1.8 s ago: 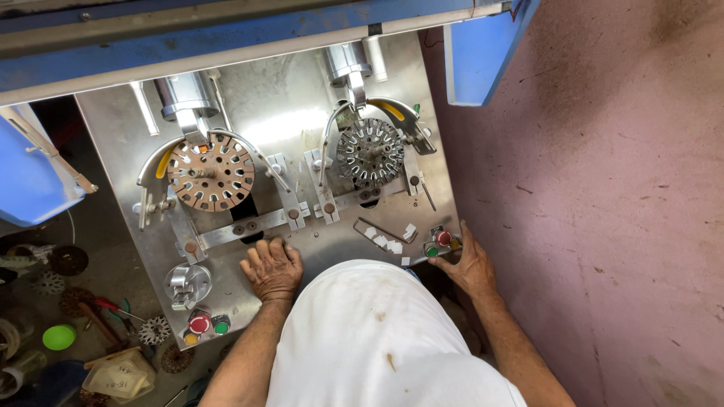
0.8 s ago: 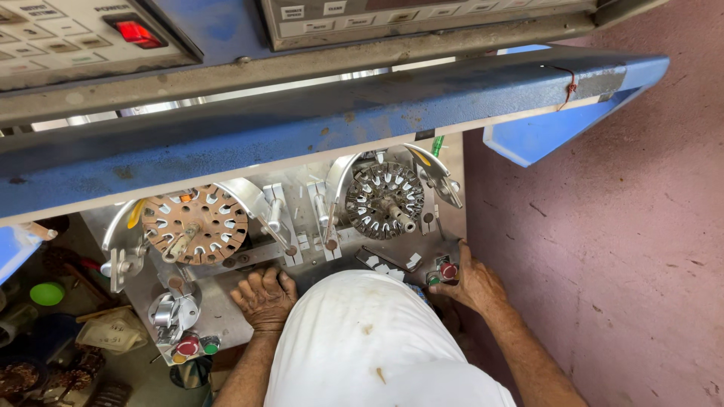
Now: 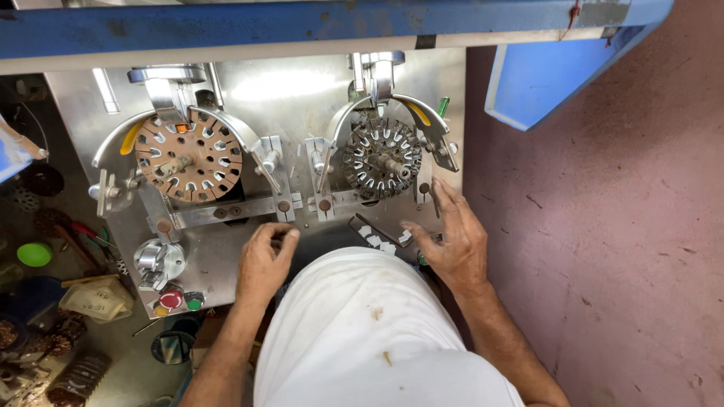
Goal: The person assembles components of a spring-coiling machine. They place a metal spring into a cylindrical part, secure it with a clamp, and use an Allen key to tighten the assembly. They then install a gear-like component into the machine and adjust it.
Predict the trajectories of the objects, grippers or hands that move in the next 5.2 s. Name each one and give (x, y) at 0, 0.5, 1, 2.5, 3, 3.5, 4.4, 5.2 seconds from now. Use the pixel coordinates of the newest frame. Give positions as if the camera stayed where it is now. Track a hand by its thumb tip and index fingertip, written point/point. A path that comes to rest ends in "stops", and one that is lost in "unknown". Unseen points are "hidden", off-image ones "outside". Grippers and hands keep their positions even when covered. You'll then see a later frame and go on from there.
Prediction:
left hand: (295, 233)/(291, 228) (355, 183)/(343, 173) (370, 167)/(356, 152) (374, 170)/(358, 158) (378, 172)/(358, 160) (378, 170)/(361, 158) (372, 164)/(362, 144) (368, 170)/(356, 147)
right hand: (404, 225)/(439, 181) (369, 198)/(414, 130) (374, 201)/(417, 131) (381, 204)/(413, 129) (387, 203)/(411, 124) (382, 204)/(420, 128) (371, 203)/(431, 140) (371, 218)/(427, 176)

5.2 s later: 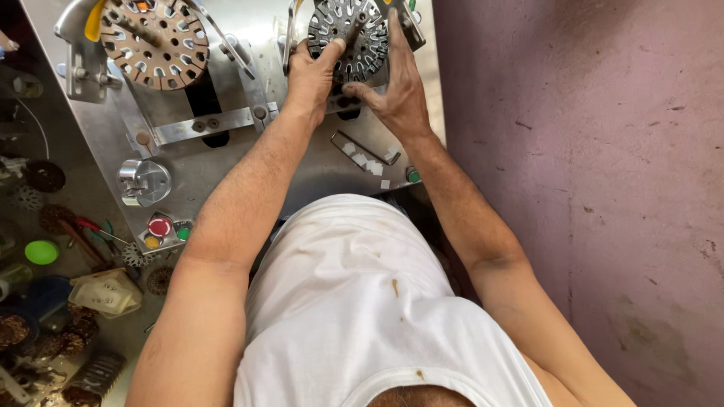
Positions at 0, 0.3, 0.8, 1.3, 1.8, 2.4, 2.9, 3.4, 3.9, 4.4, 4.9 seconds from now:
dark grey slotted gear-like disc with shaft: (347, 36) (344, 44) (343, 31) (347, 27) (347, 25) (349, 27) (336, 22) (347, 23) (348, 24) (351, 24) (347, 29)
small thin Allen key: hidden (412, 116) (412, 98) (437, 106) (400, 67) (395, 67) (382, 74) (384, 59) (389, 57) (392, 56) (394, 61)
left hand: (339, 46)/(327, 37) (339, 49)/(326, 39) (347, 85)/(329, 46) (342, 55)/(337, 43) (351, 53)/(332, 34) (345, 62)/(323, 38) (341, 52)/(331, 45) (351, 52)/(323, 30) (348, 47)/(337, 46) (348, 48)/(341, 46) (353, 57)/(335, 47)
right hand: (347, 93)/(393, 27) (372, 156)/(378, 147) (411, 107)/(420, 102) (430, 107)/(433, 93) (405, 71)/(405, 63) (398, 70)/(390, 58) (396, 88)/(384, 89) (392, 67)/(381, 61) (390, 63)/(388, 49) (393, 59)/(385, 50) (398, 66)/(390, 66)

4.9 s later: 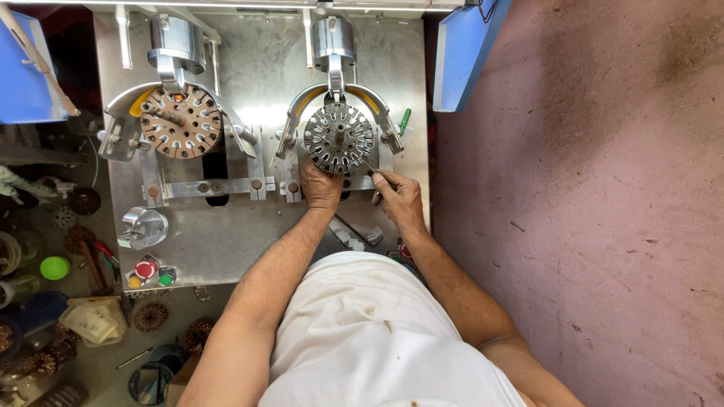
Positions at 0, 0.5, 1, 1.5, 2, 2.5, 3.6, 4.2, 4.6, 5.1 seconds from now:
small thin Allen key: (372, 171) (379, 164) (375, 159) (373, 157) (370, 156) (377, 164) stops
left hand: (343, 159)/(328, 149) (354, 156)/(337, 150) (349, 161)/(338, 158) (347, 160)/(336, 158) (345, 163)/(336, 158) (329, 179)/(302, 159) (365, 175)/(325, 109) stops
right hand: (376, 175)/(371, 173) (382, 173)/(378, 163) (380, 168)/(377, 153) (381, 170)/(375, 156) (380, 170)/(372, 153) (386, 166)/(380, 165) (393, 169)/(382, 166) (394, 163)/(384, 162) (396, 158)/(384, 171) (400, 157)/(383, 173)

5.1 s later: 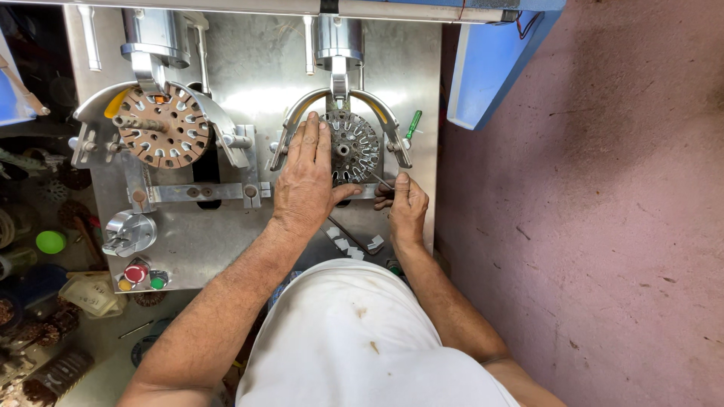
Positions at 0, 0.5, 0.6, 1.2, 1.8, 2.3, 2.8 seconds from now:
small thin Allen key: (381, 180) (385, 180) (386, 181) (387, 180) (375, 192) (361, 199) (358, 194)
left hand: (360, 197)/(322, 123) (358, 198)/(321, 121) (358, 199)/(321, 121) (355, 201)/(316, 132) (323, 198)/(310, 181) (349, 176)/(351, 167) (351, 176)/(348, 161)
right hand: (404, 174)/(384, 187) (405, 170)/(386, 186) (405, 169)/(387, 186) (393, 178)/(384, 176) (385, 201)/(383, 209) (371, 205)/(370, 215) (365, 199)/(360, 209)

